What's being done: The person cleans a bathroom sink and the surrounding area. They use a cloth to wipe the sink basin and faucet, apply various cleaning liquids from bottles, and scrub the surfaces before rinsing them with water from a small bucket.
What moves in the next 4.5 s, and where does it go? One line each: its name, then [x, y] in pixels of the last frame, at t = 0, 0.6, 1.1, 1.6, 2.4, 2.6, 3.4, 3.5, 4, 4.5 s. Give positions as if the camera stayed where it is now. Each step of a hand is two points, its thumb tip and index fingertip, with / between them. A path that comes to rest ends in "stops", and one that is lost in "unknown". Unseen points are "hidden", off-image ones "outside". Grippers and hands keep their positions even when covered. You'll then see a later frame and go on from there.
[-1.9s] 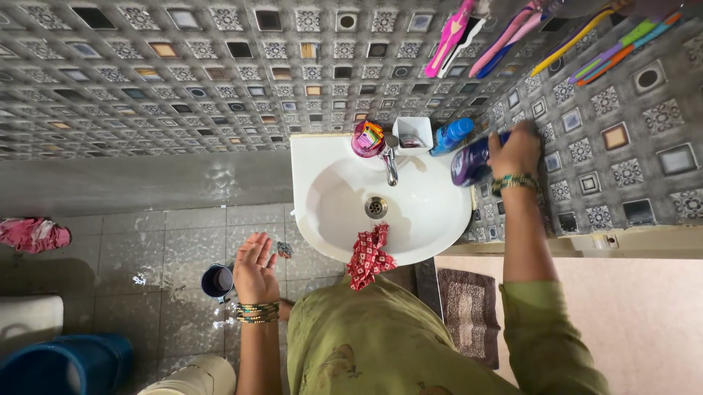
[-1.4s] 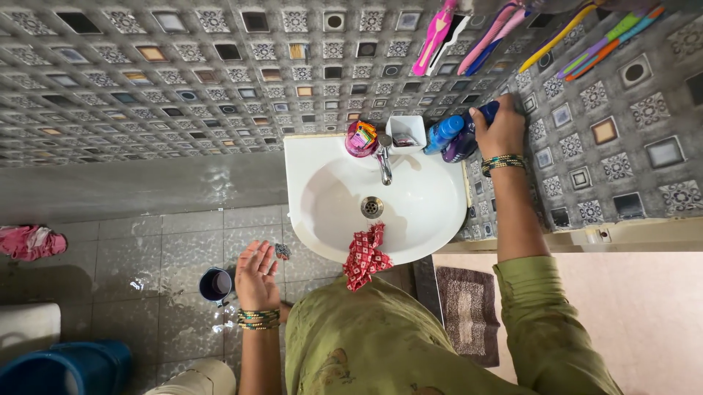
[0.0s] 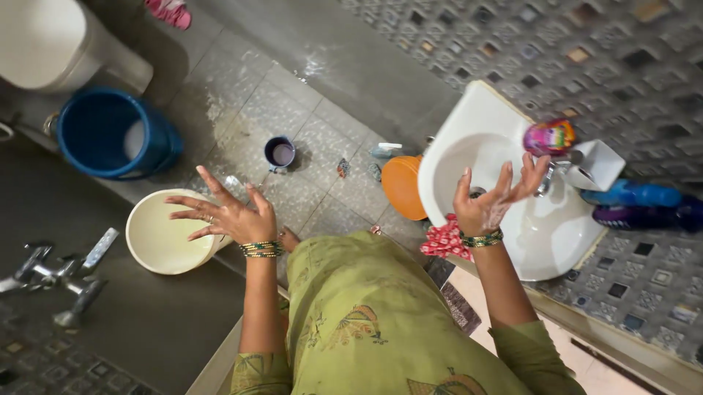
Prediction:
spray bottle with white trigger: [386, 149] [386, 149] [386, 149] [358, 163] [284, 196] [290, 195] [296, 197] [296, 198] [306, 186] [310, 185]
grey speckled scrub pad: [376, 172] [376, 172] [376, 172] [376, 172] [376, 172] [374, 167] [353, 154] [345, 154] [316, 153] [296, 153]
small grey and orange scrubber: [343, 168] [343, 168] [343, 168] [343, 168] [349, 167] [347, 164] [339, 152] [337, 150] [330, 152] [323, 154]
left hand: [250, 187]/[198, 169] [196, 195]/[168, 167] [255, 193]/[244, 174] [295, 186]/[288, 168] [291, 185]/[285, 174] [296, 186]/[284, 173] [301, 182]/[291, 177] [302, 179]/[291, 174] [304, 183]/[302, 177] [270, 176]/[255, 172]
right hand: [473, 168]/[513, 160] [352, 178]/[355, 176] [369, 157]/[368, 147] [351, 162]/[353, 158] [348, 172]/[345, 166] [366, 169]/[368, 159] [344, 158]/[348, 146] [335, 157]/[339, 145] [304, 151]/[308, 146] [282, 153]/[283, 146]

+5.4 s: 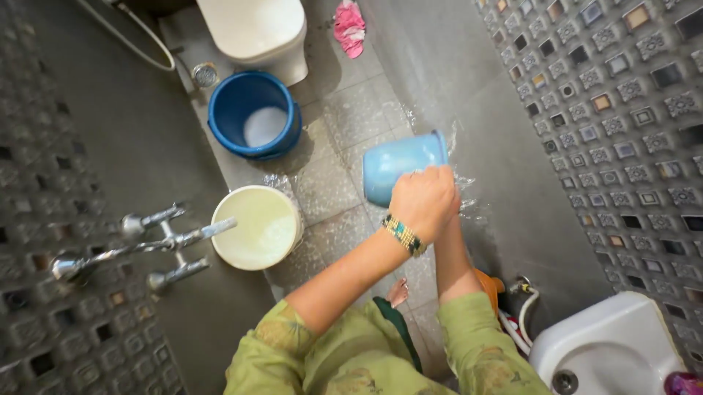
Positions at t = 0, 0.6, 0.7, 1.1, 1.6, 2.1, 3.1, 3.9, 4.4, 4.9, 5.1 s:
red patterned cloth: hidden hidden hidden outside outside outside outside [575, 375] outside [573, 385] outside
blue mug with purple interior: [402, 167] [333, 146] [310, 157] [286, 232] [273, 242] [289, 221] stops
grey speckled scrub pad: [395, 197] [390, 181] [390, 180] [411, 171] [583, 195] [424, 232] [498, 304] outside outside outside outside
left hand: [450, 195]/[441, 190] [372, 182]/[362, 182] [329, 185]/[312, 188] [282, 243]/[272, 246] [272, 254]/[262, 256] [368, 248]/[351, 224] [489, 279]/[493, 279] [592, 390]/outside outside outside outside
right hand: [424, 183]/[420, 181] [390, 164]/[382, 164] [390, 164]/[381, 161] [398, 179]/[419, 171] [546, 188]/[543, 170] [424, 224]/[420, 223] [484, 316]/[514, 301] outside outside outside outside

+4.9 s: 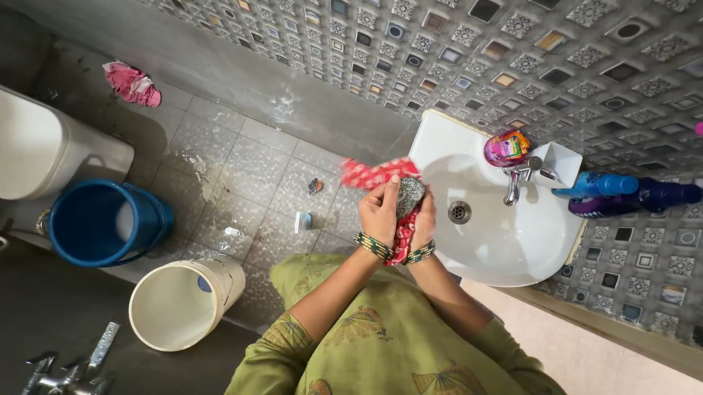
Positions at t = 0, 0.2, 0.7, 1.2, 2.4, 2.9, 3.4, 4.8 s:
red patterned cloth: [390, 181] [396, 181] [382, 242] [375, 166] [398, 209] [400, 239] [418, 242] [386, 209]
grey speckled scrub pad: [409, 196] [390, 200] [363, 177] hidden [379, 188] [402, 212] [432, 210] [450, 137]
left hand: [391, 183]/[403, 192] [379, 184]/[381, 187] [346, 160]/[368, 155] [353, 169]/[383, 155] [359, 166]/[369, 164] [401, 221]/[407, 203] [434, 221]/[439, 198] [347, 200]/[328, 172]
right hand: [431, 185]/[411, 180] [412, 192]/[408, 169] [399, 230]/[391, 210] [357, 211]/[383, 171] [411, 191]/[405, 181] [416, 204]/[407, 197] [434, 230]/[458, 202] [440, 142]/[464, 136]

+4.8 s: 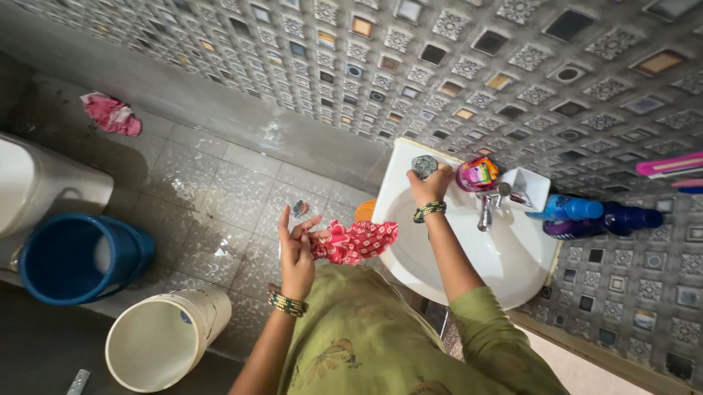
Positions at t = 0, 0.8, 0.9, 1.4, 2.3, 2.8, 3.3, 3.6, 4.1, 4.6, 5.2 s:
red patterned cloth: [354, 241] [325, 252] [338, 249] [393, 250] [418, 254] [398, 215] [297, 263] [312, 262] [303, 220] [293, 241] [296, 291]
spray bottle with white trigger: [278, 245] [278, 245] [278, 245] [278, 245] [278, 245] [278, 245] [278, 245] [278, 245] [230, 234] [103, 251] [276, 334]
left hand: [310, 235]/[291, 207] [309, 242]/[295, 215] [320, 239]/[310, 210] [321, 208]/[311, 174] [308, 228]/[308, 210] [224, 247]/[213, 233] [244, 294]/[234, 284] [268, 278]/[254, 266] [270, 260]/[267, 250] [218, 270]/[216, 255] [304, 321]/[305, 292]
right hand: [412, 172]/[436, 167] [413, 174]/[436, 167] [404, 211]/[410, 191] [433, 269]/[427, 255] [439, 259]/[452, 248] [387, 208]/[391, 222] [300, 269]/[303, 261] [306, 250]/[310, 250] [296, 211]/[299, 222] [289, 227]/[290, 234] [277, 295]/[283, 282]

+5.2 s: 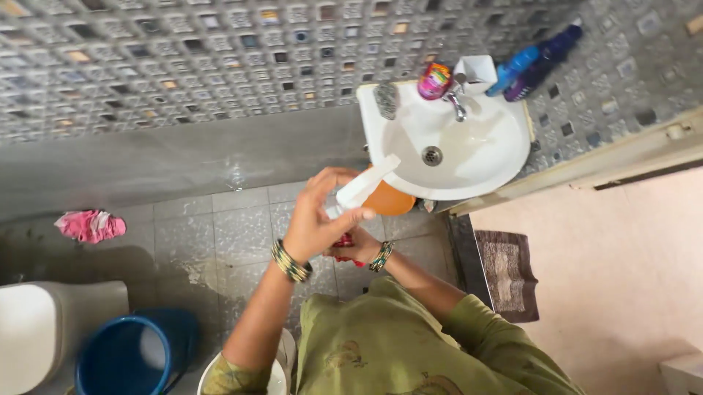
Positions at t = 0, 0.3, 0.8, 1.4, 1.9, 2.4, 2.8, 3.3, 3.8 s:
red patterned cloth: [346, 244] [393, 245] [528, 264] [553, 259] [622, 187] [486, 192] [412, 147] [447, 195] [455, 196]
spray bottle with white trigger: [349, 197] [389, 220] [477, 194] [553, 197] [439, 215] [397, 249] [371, 222] [312, 237] [350, 233]
left hand: [369, 212]/[357, 184] [422, 195]/[412, 177] [484, 176]/[470, 162] [489, 210]/[490, 196] [395, 190]/[382, 177] [308, 248]/[260, 247] [285, 257]/[232, 262] [278, 236]/[230, 223] [310, 221]/[262, 208]
right hand: [331, 254]/[330, 243] [384, 255]/[384, 233] [513, 263]/[520, 260] [547, 246]/[553, 240] [608, 198]/[613, 179] [463, 222]/[472, 191] [398, 176]/[399, 155] [445, 212]/[438, 191] [436, 207]/[437, 203]

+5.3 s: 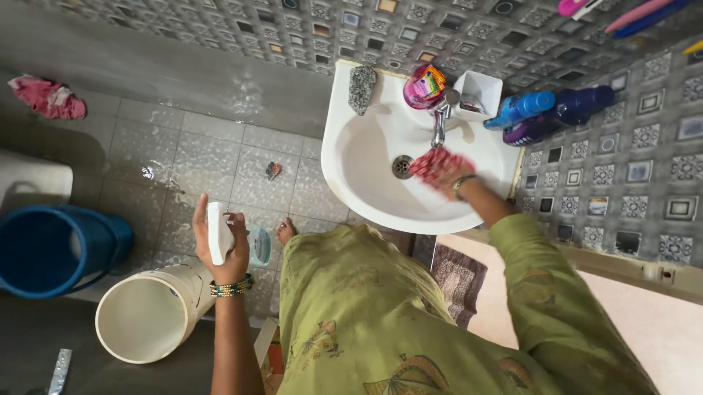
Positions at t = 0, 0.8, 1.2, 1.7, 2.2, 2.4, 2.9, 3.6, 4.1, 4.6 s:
red patterned cloth: [437, 167] [370, 141] [390, 127] [426, 165] [434, 133] [434, 127] [450, 147] [436, 160] [476, 152] [493, 176]
spray bottle with white trigger: [238, 239] [231, 238] [228, 236] [224, 240] [246, 234] [245, 237] [246, 236] [261, 230] stops
left hand: [238, 215]/[207, 197] [226, 212]/[205, 199] [223, 211]/[204, 198] [223, 215]/[207, 201] [244, 211]/[229, 198] [243, 213]/[228, 200] [247, 214]/[236, 201] [266, 208]/[256, 193] stops
right hand: [441, 192]/[427, 182] [349, 142]/[360, 133] [358, 129]/[387, 116] [389, 163]/[411, 152] [423, 131]/[451, 131] [422, 117]/[446, 126] [438, 138]/[454, 141] [438, 168]/[440, 160] [466, 171]/[459, 148] [485, 190]/[494, 164]

